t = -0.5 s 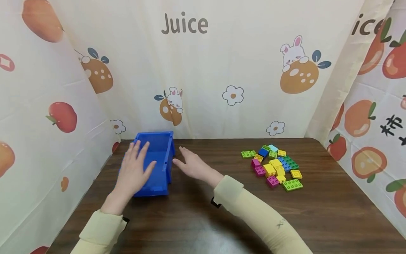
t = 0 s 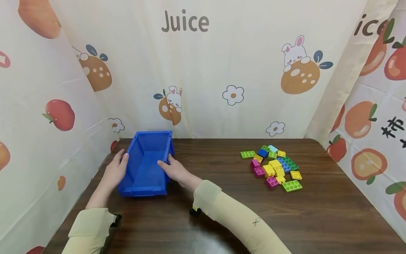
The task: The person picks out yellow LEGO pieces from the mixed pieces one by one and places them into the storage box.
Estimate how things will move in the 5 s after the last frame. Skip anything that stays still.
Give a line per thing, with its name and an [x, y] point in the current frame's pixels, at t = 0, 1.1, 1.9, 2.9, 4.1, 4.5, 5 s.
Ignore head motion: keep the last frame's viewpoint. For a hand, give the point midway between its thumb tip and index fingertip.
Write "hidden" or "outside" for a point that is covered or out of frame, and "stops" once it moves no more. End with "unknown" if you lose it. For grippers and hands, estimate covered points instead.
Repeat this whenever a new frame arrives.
blue plastic storage bin: [147, 163] [152, 164] [160, 165] [170, 166] [189, 168] [195, 168] [201, 168]
left hand: [123, 152] [127, 157] [136, 158] [149, 160] [169, 161] [175, 161] [182, 160]
right hand: [163, 158] [166, 160] [174, 160] [186, 161] [206, 163] [213, 163] [220, 163]

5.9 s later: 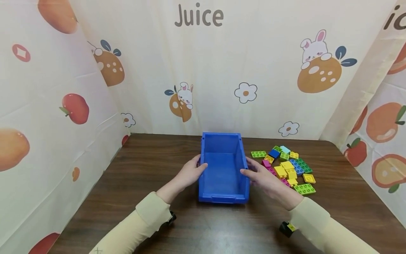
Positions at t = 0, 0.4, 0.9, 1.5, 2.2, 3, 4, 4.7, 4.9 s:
left hand: [205, 159] [209, 151] [210, 144] stops

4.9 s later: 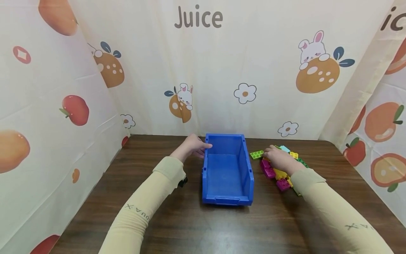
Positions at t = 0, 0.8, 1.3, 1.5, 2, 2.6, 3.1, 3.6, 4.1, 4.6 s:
flat yellow square LEGO piece: [266, 157] [264, 155] [264, 148] [262, 145] [252, 139] [233, 145] [221, 155] [215, 165] [213, 175] [214, 181]
right hand: [268, 161] [266, 157] [264, 152] [262, 148] [251, 142] [231, 149] [219, 160] [213, 170] [212, 179] [212, 183]

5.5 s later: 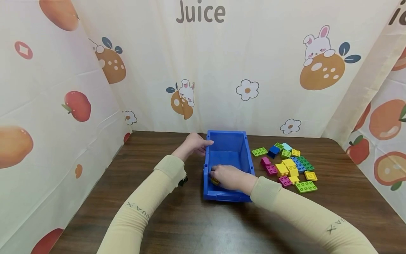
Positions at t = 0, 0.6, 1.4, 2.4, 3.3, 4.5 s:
right hand: [213, 183] [215, 181] [218, 165] [250, 151] [277, 159] [280, 172]

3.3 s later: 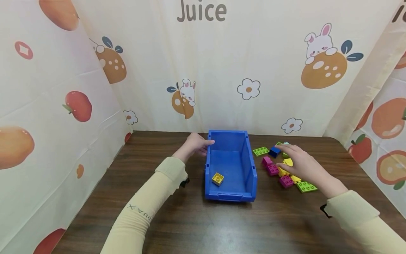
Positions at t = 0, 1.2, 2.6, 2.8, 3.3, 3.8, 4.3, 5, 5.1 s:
tall yellow LEGO brick: [283, 171] [283, 171] [281, 167] [280, 167] [280, 165] [279, 159] [275, 150] [259, 141] [257, 142]
right hand: [279, 158] [282, 171] [278, 169] [277, 169] [279, 168] [278, 161] [273, 152] [256, 142] [254, 142]

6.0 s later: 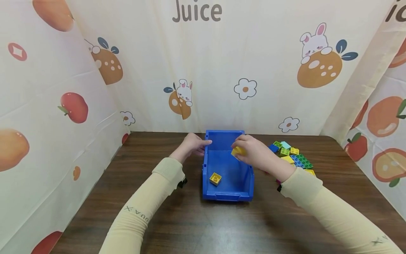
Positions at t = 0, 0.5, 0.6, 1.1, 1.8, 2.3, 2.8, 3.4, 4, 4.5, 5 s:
tall yellow LEGO brick: [237, 152] [231, 162] [230, 164] [227, 174] [223, 183] [223, 183] [224, 184] [227, 183] stops
right hand: [234, 154] [228, 166] [227, 168] [225, 178] [220, 184] [218, 185] [219, 185] [225, 177] [235, 158] [251, 147] [268, 143]

